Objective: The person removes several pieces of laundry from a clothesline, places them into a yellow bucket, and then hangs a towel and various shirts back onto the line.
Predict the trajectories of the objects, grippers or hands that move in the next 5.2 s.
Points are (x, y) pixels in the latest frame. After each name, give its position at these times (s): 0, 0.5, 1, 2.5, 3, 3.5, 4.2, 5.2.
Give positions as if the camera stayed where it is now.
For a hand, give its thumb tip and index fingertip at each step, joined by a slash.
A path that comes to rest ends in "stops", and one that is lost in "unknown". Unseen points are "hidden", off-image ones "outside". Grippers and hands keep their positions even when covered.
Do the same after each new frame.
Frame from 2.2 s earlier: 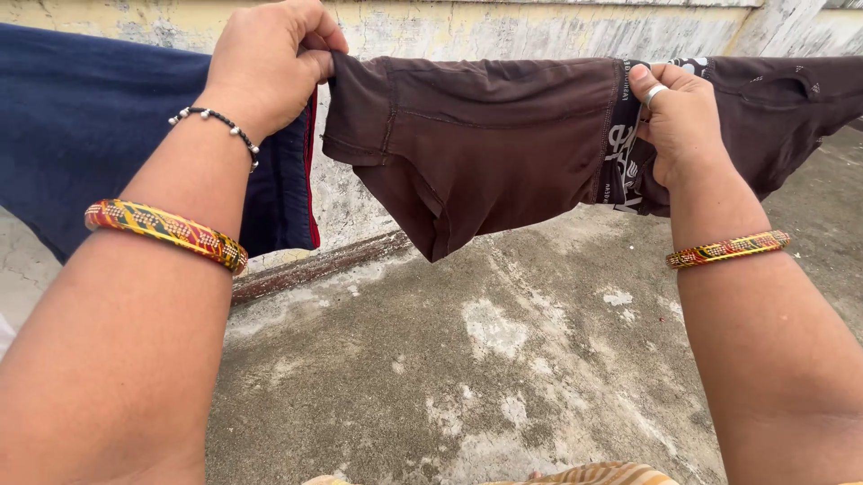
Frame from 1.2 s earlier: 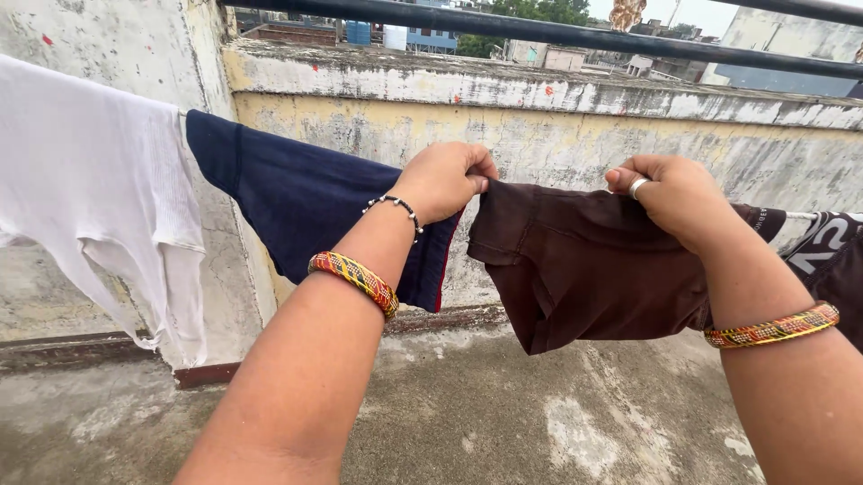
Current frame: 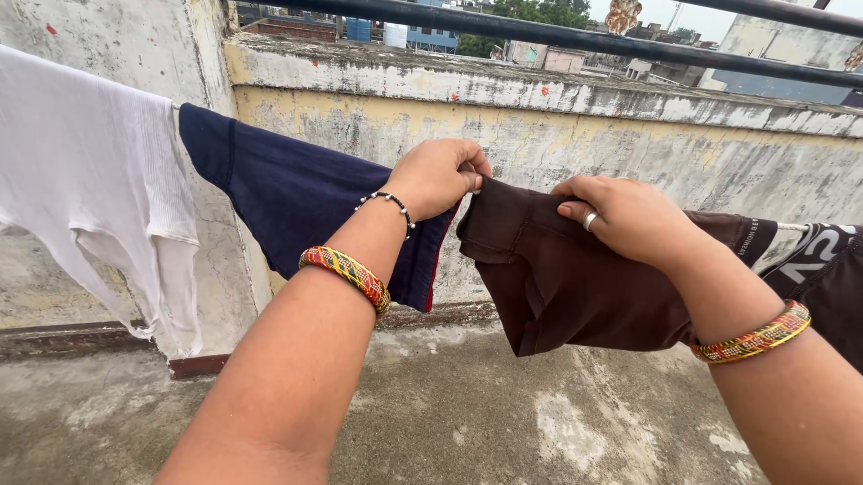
dark brown boxer briefs: (600, 276) (627, 252) (632, 238) (632, 238) (632, 238) (632, 238) hidden hidden
navy underwear with red trim: (317, 202) (317, 202) (357, 198) (353, 173) (344, 191) (564, 165) hidden hidden
left hand: (480, 181)/(482, 175) (461, 128)/(462, 117) (334, 100)/(335, 92) (182, 115)/(152, 86) (213, 48)/(224, 49) unknown
right hand: (563, 205)/(564, 190) (478, 202)/(469, 159) (480, 154)/(483, 143) (442, 150)/(445, 114) (426, 176)/(429, 127) (751, 286)/(808, 221) unknown

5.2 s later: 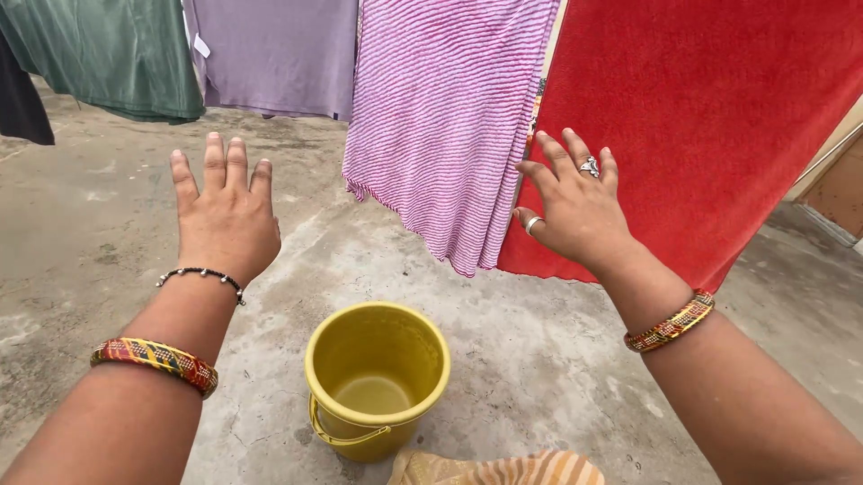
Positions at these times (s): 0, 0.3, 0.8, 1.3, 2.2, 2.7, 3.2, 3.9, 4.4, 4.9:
red towel: (688, 135) (688, 135) (688, 135) (688, 135) (688, 135) (688, 135) (700, 50) (785, 14) (812, 5) outside
left hand: (270, 214)/(263, 159) (340, 228)/(345, 192) (379, 304)/(379, 279) (351, 329)/(345, 305) (377, 236)/(369, 208) (414, 24)/(399, 3) (652, 23)/(633, 27) (810, 15)/(794, 14) (840, 11)/(808, 22) outside
right hand: (518, 216)/(522, 165) (501, 246)/(505, 207) (464, 286)/(471, 260) (436, 295)/(437, 270) (458, 206)/(457, 175) (533, 46)/(544, 26) (702, 16)/(711, 13) (844, 27)/(852, 21) (862, 13)/(849, 22) outside

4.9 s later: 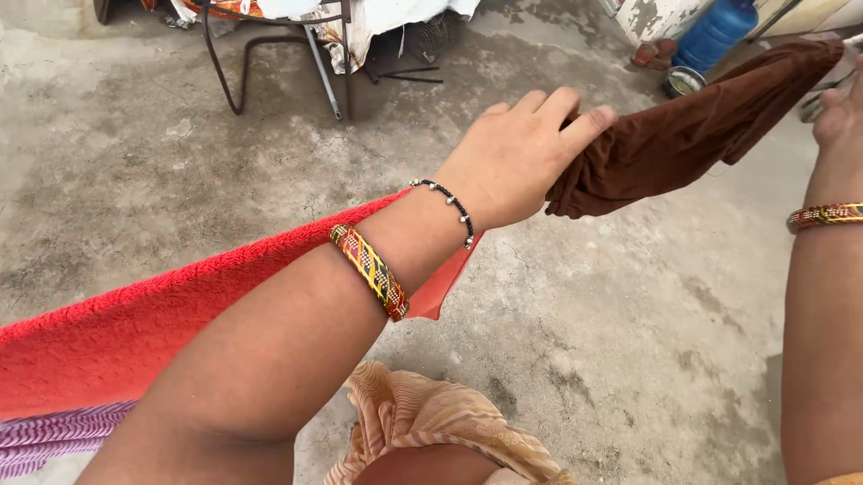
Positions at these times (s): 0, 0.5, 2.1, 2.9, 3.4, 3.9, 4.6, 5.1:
red towel: (148, 330) (148, 330) (148, 330) (440, 291) (536, 290) (391, 315) (139, 464) outside
small brown garment with gathered edge: (688, 135) (709, 146) (747, 117) (757, 182) (757, 182) (757, 182) hidden hidden
pink and white striped cloth: (54, 438) (54, 438) (54, 438) (54, 438) (54, 438) (54, 438) (54, 438) outside
left hand: (543, 159)/(604, 111) (576, 141)/(599, 114) (554, 153)/(561, 115) (504, 181)/(514, 176) (600, 105)/(601, 104) unknown
right hand: (841, 32)/(838, 43) (842, 46)/(825, 74) outside (530, 131)/(523, 121) (541, 59)/(532, 65) (374, 229)/(356, 182) outside outside

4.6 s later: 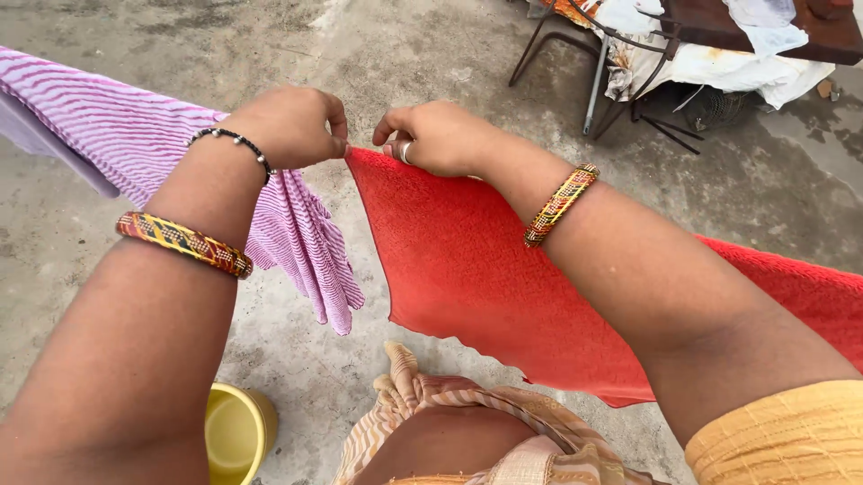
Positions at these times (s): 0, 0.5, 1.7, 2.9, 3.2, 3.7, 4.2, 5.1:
red towel: (526, 283) (147, 8) stops
pink and white striped cloth: (162, 162) (180, 153) (249, 51) (228, 60) (243, 107) (258, 98) (243, 80) (234, 96)
left hand: (334, 153)/(331, 137) (307, 133)/(306, 118) (220, 30)/(245, 35) outside (130, 20)/(112, 14) (146, 19)/(133, 13) outside (196, 20)/(194, 17)
right hand: (397, 153)/(380, 142) (334, 142)/(326, 143) (388, 50)/(398, 29) (422, 94)/(436, 113) (454, 92)/(465, 111) (450, 53)/(464, 87) (462, 57)/(479, 82) (224, 31)/(231, 8)

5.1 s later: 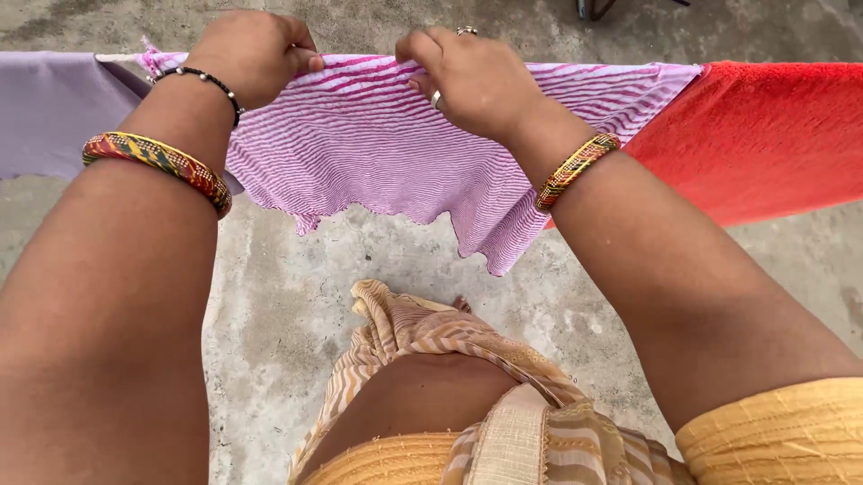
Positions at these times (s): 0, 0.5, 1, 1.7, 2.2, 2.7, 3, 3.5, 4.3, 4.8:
pink and white striped cloth: (405, 148) (417, 143) (380, 138) outside stops
lavender polo shirt: (61, 115) (61, 115) (61, 115) (61, 115) (61, 115) outside outside outside outside outside
left hand: (325, 63)/(305, 56) (329, 69)/(311, 63) (320, 64)/(299, 62) (177, 59)/(156, 53) outside outside outside outside (2, 152)/(22, 126) (70, 144)/(80, 131)
right hand: (418, 82)/(419, 46) (623, 89)/(657, 83) (410, 75)/(418, 54) (284, 37)/(299, 33) (128, 200)/(120, 203) (125, 139)/(141, 145) (89, 166)/(115, 140) (132, 165)/(160, 144) (146, 98)/(177, 81) (213, 210)/(246, 207)

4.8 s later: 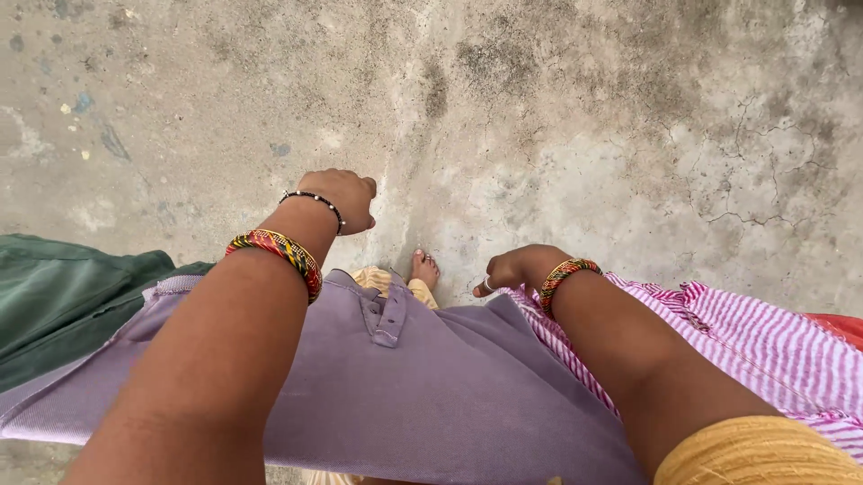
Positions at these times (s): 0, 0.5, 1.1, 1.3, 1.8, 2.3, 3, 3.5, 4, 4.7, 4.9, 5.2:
lavender polo shirt: (391, 391) (454, 342) (353, 459) outside outside (320, 429) (317, 435) (332, 408) (278, 455) outside stops
left hand: (369, 222)/(364, 193) (427, 175)/(384, 149) (483, 264)/(535, 232) (377, 198)/(398, 145) (303, 158)/(299, 136) (256, 219)/(270, 184) (183, 378)/(300, 276) (243, 236)/(255, 191) (273, 284)/(292, 208) (391, 366)/(426, 351) (383, 344)/(436, 358) (330, 261)/(348, 232)
right hand: (481, 291)/(492, 272) (542, 121)/(520, 99) (477, 195)/(483, 163) (457, 219)/(437, 193) (453, 280)/(456, 215) (662, 189)/(663, 198) (679, 185)/(684, 184) (641, 183)/(633, 178) (549, 320)/(577, 258) (621, 412)/(638, 404) (542, 378)/(581, 383) (426, 279)/(433, 254)

